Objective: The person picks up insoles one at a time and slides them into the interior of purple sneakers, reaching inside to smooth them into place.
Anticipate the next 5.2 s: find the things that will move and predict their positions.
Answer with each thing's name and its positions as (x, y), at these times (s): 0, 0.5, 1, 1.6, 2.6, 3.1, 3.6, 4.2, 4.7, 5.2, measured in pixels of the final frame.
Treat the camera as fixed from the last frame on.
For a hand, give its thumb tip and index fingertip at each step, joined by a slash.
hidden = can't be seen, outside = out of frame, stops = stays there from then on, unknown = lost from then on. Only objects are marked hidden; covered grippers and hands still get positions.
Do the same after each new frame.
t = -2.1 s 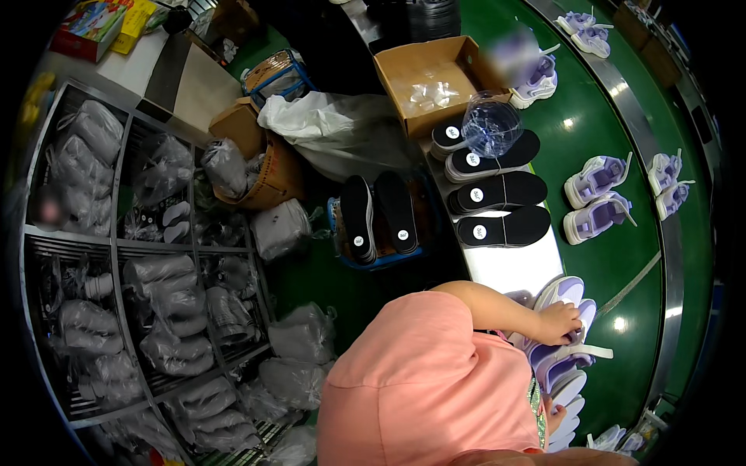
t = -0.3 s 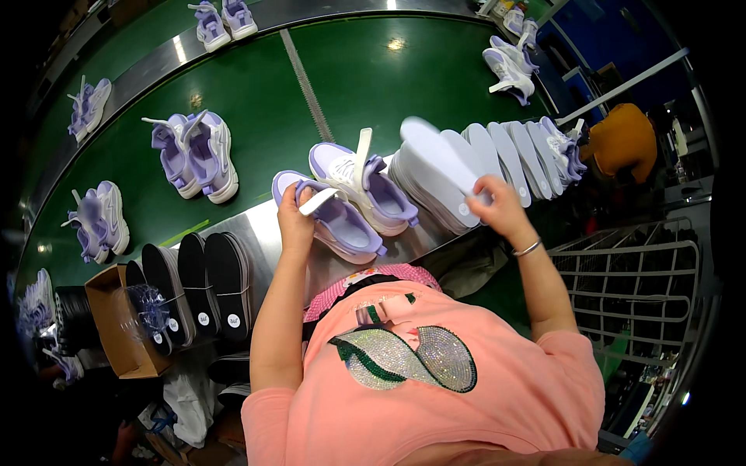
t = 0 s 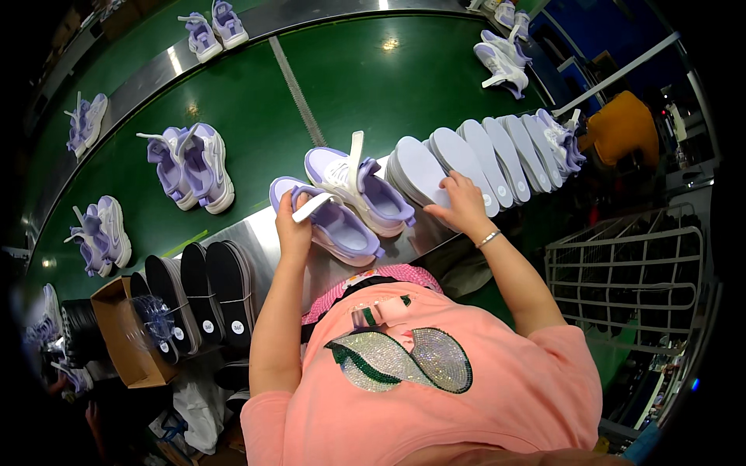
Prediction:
purple and white sneaker: (326, 220) (328, 228) (321, 222) (314, 229) (326, 226) (332, 229) (311, 223) (322, 223) (289, 224) (286, 218)
light gray insole: (424, 175) (432, 182) (348, 220) (336, 234) (345, 238) hidden hidden hidden hidden hidden
left hand: (305, 194)/(303, 191) (316, 211)/(307, 200) (328, 219)/(315, 198) (317, 225)/(302, 203) (324, 224)/(316, 201) (330, 232)/(321, 210) (319, 234)/(315, 217) (319, 222)/(310, 203) (314, 220)/(293, 191) (358, 177)/(341, 172)
right hand: (433, 208)/(444, 185) (450, 206)/(454, 193) (370, 245)/(371, 239) (350, 249)/(355, 245) (367, 259)/(371, 255) (378, 274)/(375, 264) (375, 270)/(352, 258) (367, 271)/(363, 264) (397, 236)/(394, 225) (465, 186)/(478, 174)

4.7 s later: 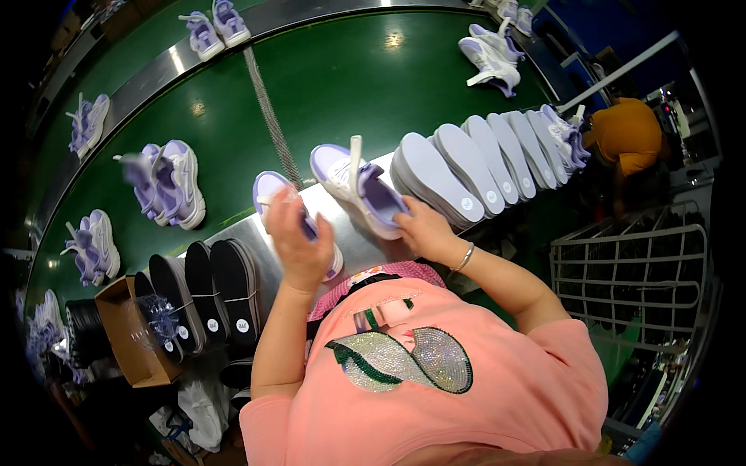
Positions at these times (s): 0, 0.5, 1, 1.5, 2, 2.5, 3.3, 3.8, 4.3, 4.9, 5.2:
purple and white sneaker: (359, 190) (365, 198) (355, 204) (356, 207) (352, 199) (357, 189) (358, 199) (354, 185) (356, 190) (363, 198) (355, 205)
light gray insole: (469, 167) (468, 165) (420, 230) (391, 213) (367, 198) hidden hidden hidden hidden hidden (374, 213)
left hand: (318, 217)/(296, 189) (362, 173)/(345, 168) (355, 187)/(343, 184) (352, 194)/(343, 187) (351, 188)/(342, 183) (357, 180)/(344, 171) (357, 186)/(341, 174) (357, 174)/(337, 161) (359, 175)/(342, 161) (362, 183)/(346, 169) (283, 225)/(265, 210)
right hand: (403, 231)/(400, 220) (471, 179)/(483, 167) (409, 229)/(417, 235) (415, 232)/(418, 219) (374, 218)/(382, 215) (364, 215)/(370, 208) (395, 223)/(392, 214) (390, 223)/(381, 214) (404, 227)/(396, 220) (401, 242)/(403, 241) (402, 248)/(397, 245)

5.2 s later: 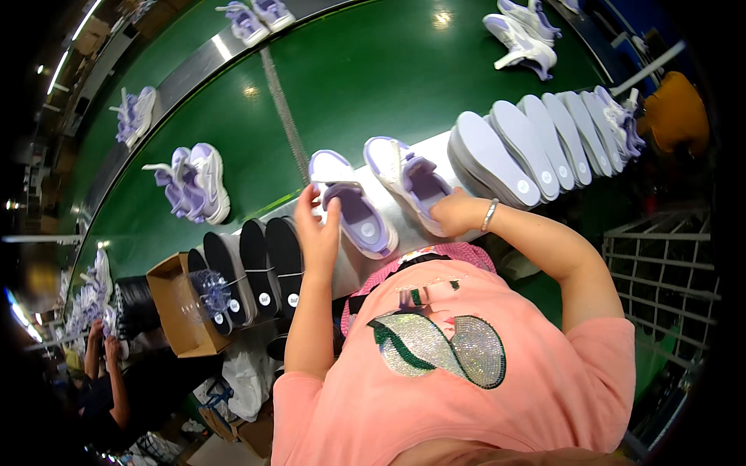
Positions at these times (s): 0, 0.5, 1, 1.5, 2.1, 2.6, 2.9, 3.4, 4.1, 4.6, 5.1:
purple and white sneaker: (352, 205) (354, 206) (362, 208) (347, 183) (300, 109) (294, 118) (290, 128) (267, 142) stops
purple and white sneaker: (409, 184) (415, 185) (431, 184) (389, 179) (321, 121) stops
left hand: (339, 200)/(323, 187) (330, 212)/(324, 204) (406, 254)/(390, 237) (406, 213)/(368, 181) (329, 121)/(298, 94) (363, 165)/(316, 152) (354, 148)/(305, 145) (337, 297)/(304, 295) (319, 377)/(326, 363) stops
right hand: (449, 228)/(446, 224) (450, 226)/(448, 224) (457, 234)/(457, 229) (415, 244)/(420, 238) (462, 195)/(460, 177) (511, 190)/(518, 161) (515, 196)/(521, 168) (521, 194)/(527, 168) (323, 355)/(322, 336) (311, 358)/(316, 345) (311, 359)/(314, 345)

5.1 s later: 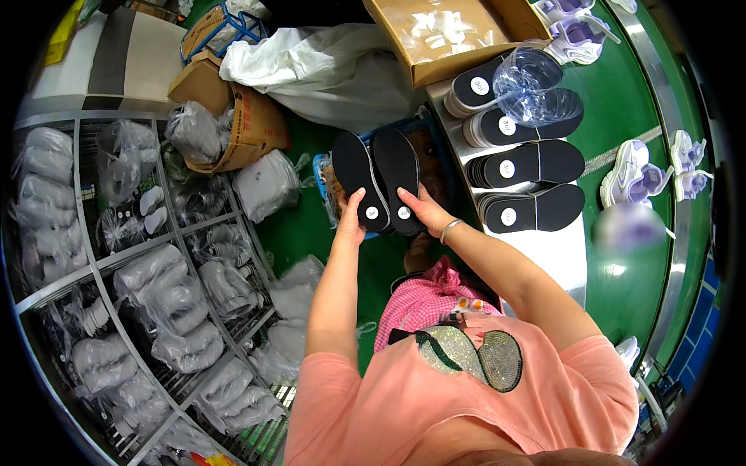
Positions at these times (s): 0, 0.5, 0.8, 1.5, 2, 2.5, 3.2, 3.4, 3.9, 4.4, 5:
purple and white sneaker: (614, 368) (614, 368) (614, 368) (614, 368) (614, 368) (614, 368) (625, 347) (627, 335) (617, 351) (617, 306) (585, 310)
purple and white sneaker: (627, 378) (627, 378) (627, 378) (627, 378) (627, 378) (627, 378) (627, 378) (627, 378) (625, 365) (637, 332) (594, 322)
bundle of black insoles: (359, 181) (352, 189) (364, 185) (364, 198) (364, 198) (364, 198) (364, 198) (364, 198) (364, 198) (364, 198) hidden
left hand: (361, 189)/(360, 185) (354, 197)/(349, 185) (363, 196)/(357, 182) (322, 249)/(310, 251) (384, 300)/(384, 296) (514, 317)/(517, 299) (556, 324)/(579, 288) (551, 324)/(573, 291) (550, 338)/(575, 309) (594, 357)/(607, 306) (597, 311)/(603, 297)
right hand: (401, 190)/(403, 179) (399, 193)/(403, 183) (405, 196)/(410, 189) (455, 287)/(454, 269) (526, 314)/(524, 296) (547, 328)/(554, 316) (606, 364)/(618, 366) (615, 357)/(622, 356) (632, 352)/(636, 350) (608, 347)/(607, 352) (582, 363)/(582, 365)

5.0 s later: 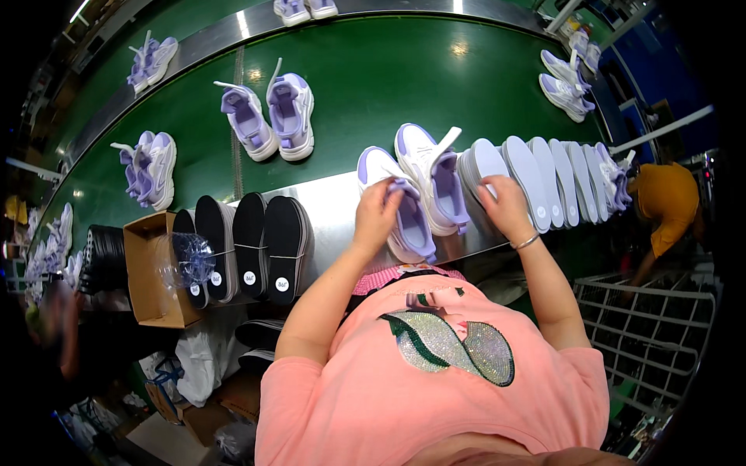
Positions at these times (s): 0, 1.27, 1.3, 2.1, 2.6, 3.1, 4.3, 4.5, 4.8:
purple and white sneaker: (395, 206) (385, 192) (385, 192) (390, 199) (389, 200) (390, 200) (350, 184) stops
purple and white sneaker: (431, 178) (431, 178) (431, 178) (431, 178) (431, 178) (431, 178) (431, 178) (422, 173) (414, 179)
light gray insole: (494, 178) (403, 198) (402, 198) hidden hidden hidden hidden hidden hidden
light gray insole: (527, 182) (527, 182) (527, 182) (527, 182) (527, 182) (527, 182) (514, 172) (516, 171) (476, 215)
left hand: (395, 192)/(385, 179) (393, 173)/(382, 173) (392, 173)/(381, 173) (388, 200)/(386, 178) (389, 201)/(389, 179) (390, 199)/(389, 178) (434, 173)/(421, 138) (427, 161)/(417, 151) (418, 161)/(407, 158)
right hand: (475, 196)/(481, 192) (405, 224)/(411, 217) (408, 228)/(415, 219) (398, 227)/(398, 227) (397, 226)/(399, 224) (418, 255)/(415, 242) (514, 182)/(526, 171) (517, 187)/(532, 178) (487, 202)/(485, 215)

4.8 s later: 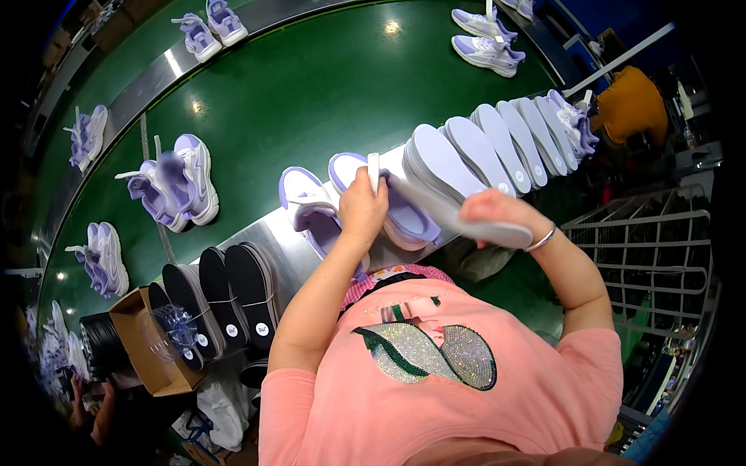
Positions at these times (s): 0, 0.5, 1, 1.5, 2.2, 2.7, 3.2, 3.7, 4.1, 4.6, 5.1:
purple and white sneaker: (385, 200) (420, 193) (426, 199) (398, 207) (398, 209) (407, 216) (397, 209) stops
light gray insole: (457, 213) (451, 214) (471, 231) (430, 221) (411, 215) (412, 216) (413, 218) (414, 219) (416, 220) hidden hidden
left hand: (383, 180)/(371, 179) (410, 188)/(400, 179) (414, 192)/(403, 185) (397, 192)/(386, 189) (398, 195)/(389, 188) (402, 198)/(392, 195) (394, 204)/(385, 193) (394, 201)/(387, 187) (394, 203)/(387, 189) (408, 222)/(412, 204) (399, 191)/(393, 190)
right hand: (466, 209)/(467, 220) (448, 237)/(449, 230) (452, 243)/(451, 239) (443, 248)/(449, 236) (411, 237)/(416, 236) (424, 243)/(426, 240) (433, 241)/(425, 230) (432, 244)/(420, 232) (443, 252)/(441, 250) (468, 204)/(460, 197) (413, 232)/(415, 231)

